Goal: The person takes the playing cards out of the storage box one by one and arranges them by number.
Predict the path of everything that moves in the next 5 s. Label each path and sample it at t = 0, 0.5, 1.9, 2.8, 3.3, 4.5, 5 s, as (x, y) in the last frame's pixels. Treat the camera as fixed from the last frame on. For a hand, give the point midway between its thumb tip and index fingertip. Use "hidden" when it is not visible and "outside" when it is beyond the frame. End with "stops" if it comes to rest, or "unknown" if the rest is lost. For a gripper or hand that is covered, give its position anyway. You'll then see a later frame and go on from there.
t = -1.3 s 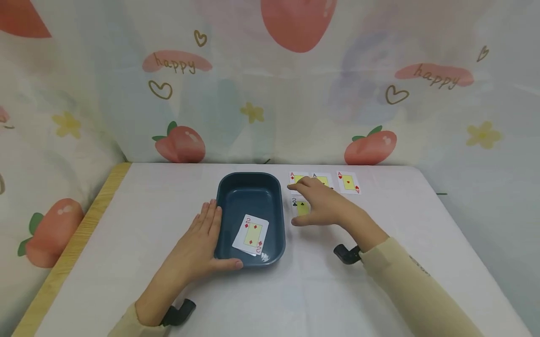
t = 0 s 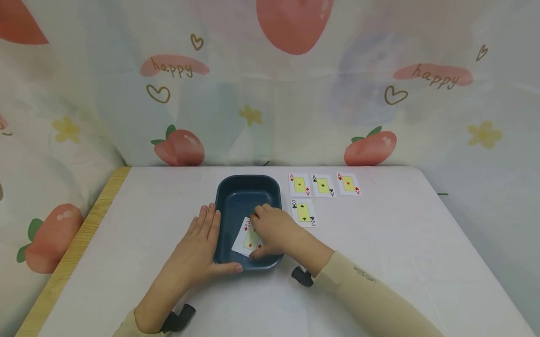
two of diamonds playing card: (253, 237) (253, 236) (253, 227) (272, 205) (293, 201) (327, 205) (330, 209)
right hand: (260, 237) (260, 237) (259, 227) (279, 205) (300, 200) (332, 205) (334, 209)

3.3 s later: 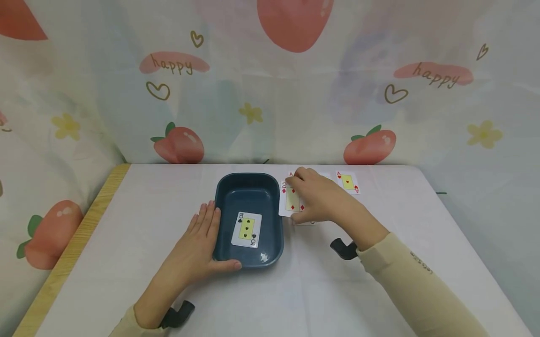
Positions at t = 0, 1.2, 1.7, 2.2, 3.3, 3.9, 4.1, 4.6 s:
two of diamonds playing card: (293, 199) (326, 203) (329, 207) (328, 209) hidden (327, 210) stops
right hand: (299, 198) (331, 203) (333, 207) (333, 209) (295, 206) (260, 219) (254, 221) (253, 224)

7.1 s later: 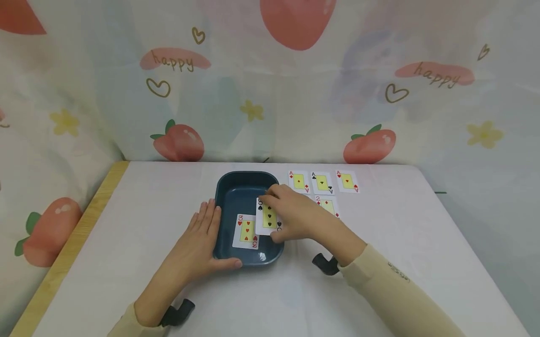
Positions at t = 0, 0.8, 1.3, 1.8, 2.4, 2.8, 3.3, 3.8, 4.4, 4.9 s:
three of spades playing card: (269, 216) (294, 220) (307, 225) (311, 234) (313, 241) stops
right hand: (274, 216) (298, 219) (310, 224) (313, 235) (315, 242) (314, 246) (313, 240) (276, 226) (253, 233) (251, 235)

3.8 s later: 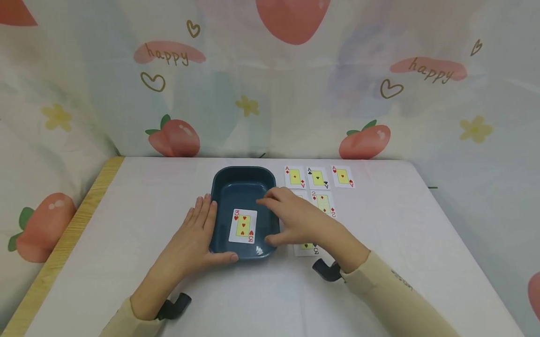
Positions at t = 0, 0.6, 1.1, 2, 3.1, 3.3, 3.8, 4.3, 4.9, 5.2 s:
three of hearts playing card: (243, 226) (243, 227) (242, 228) (238, 237) (242, 227) (248, 223) (268, 213) (289, 210) (309, 210) (317, 213)
right hand: (271, 221) (249, 228) (247, 230) (239, 236) (245, 227) (252, 222) (272, 213) (293, 210) (313, 211) (320, 214)

